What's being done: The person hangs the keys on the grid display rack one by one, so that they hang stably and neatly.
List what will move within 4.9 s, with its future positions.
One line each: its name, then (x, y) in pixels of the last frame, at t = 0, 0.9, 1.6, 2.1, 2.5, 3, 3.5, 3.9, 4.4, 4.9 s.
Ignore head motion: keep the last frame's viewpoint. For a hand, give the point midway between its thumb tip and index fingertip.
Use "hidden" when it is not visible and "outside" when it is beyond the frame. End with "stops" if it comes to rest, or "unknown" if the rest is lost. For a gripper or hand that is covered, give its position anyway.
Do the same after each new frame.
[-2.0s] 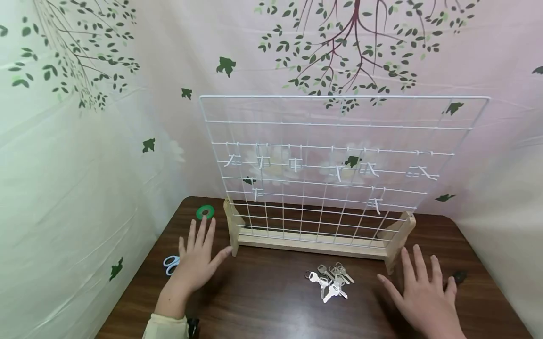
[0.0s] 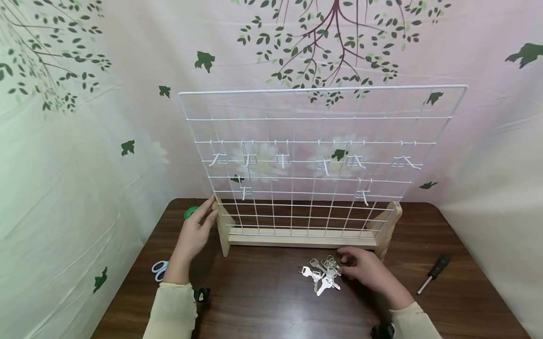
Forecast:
silver key on a ring: (335, 266) (337, 267) (337, 267) (336, 268) (336, 268) (336, 267) (339, 268) (335, 268) (323, 260) (296, 247)
right hand: (343, 265) (338, 266) (338, 267) (339, 269) (339, 269) (340, 268) (340, 268) (337, 266) (326, 253) (299, 240)

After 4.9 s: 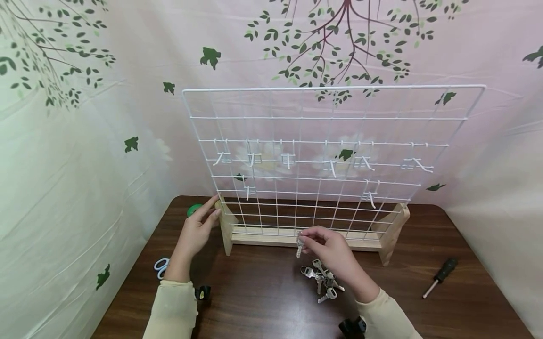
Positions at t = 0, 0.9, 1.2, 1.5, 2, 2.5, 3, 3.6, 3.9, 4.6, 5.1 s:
silver key on a ring: (300, 248) (231, 202) (212, 189) (207, 183) (209, 182) (215, 179) (222, 173) stops
right hand: (304, 241) (235, 195) (219, 182) (213, 174) (216, 172) (222, 171) (247, 189) (309, 225) (313, 250) (311, 273) (311, 279)

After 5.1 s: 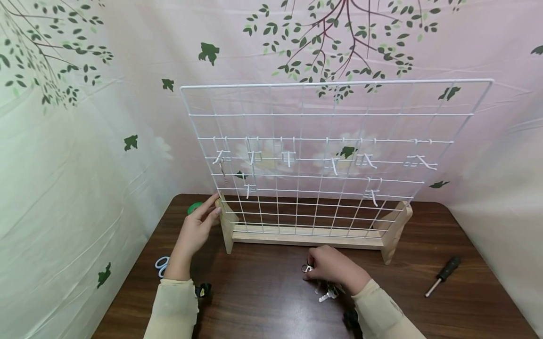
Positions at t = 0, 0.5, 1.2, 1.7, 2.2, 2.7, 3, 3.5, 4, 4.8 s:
silver key on a ring: (309, 269) (308, 272) (308, 270) (309, 268) (305, 266) (296, 249) (289, 241) (276, 231) (255, 221) (249, 214)
right hand: (312, 278) (314, 280) (318, 279) (316, 278) (312, 271) (295, 249) (291, 238) (278, 228) (256, 216) (250, 207)

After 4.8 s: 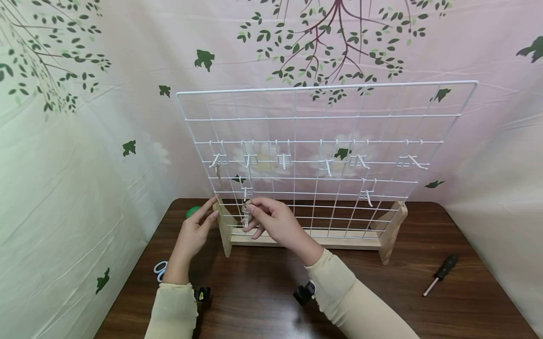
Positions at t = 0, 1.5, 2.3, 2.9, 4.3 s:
right hand: (247, 209) (287, 223) (334, 259) (337, 269) (338, 270)

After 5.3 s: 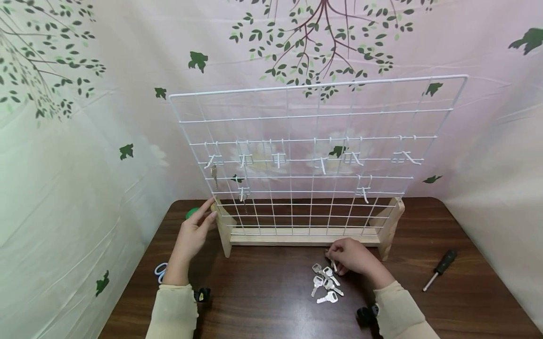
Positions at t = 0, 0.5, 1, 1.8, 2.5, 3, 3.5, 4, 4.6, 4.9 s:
silver key on a ring: (333, 263) (315, 253) (281, 229) (244, 194) (244, 186) (245, 174) stops
right hand: (333, 261) (314, 247) (280, 221) (242, 183) (245, 174) (263, 182) (299, 202) (318, 224) (332, 262) (334, 273)

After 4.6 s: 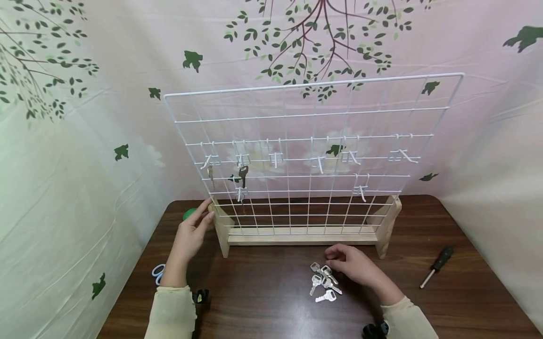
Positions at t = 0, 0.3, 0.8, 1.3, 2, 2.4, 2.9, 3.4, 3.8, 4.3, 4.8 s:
silver key on a ring: (329, 274) (329, 274) (329, 273) (329, 275) (326, 273) (324, 272) (326, 272) (327, 270) (325, 265) (322, 261) (318, 257)
right hand: (330, 262) (332, 272) (331, 276) (331, 275) (331, 277) (330, 277) (331, 275) (329, 267) (327, 262) (325, 259) (323, 253)

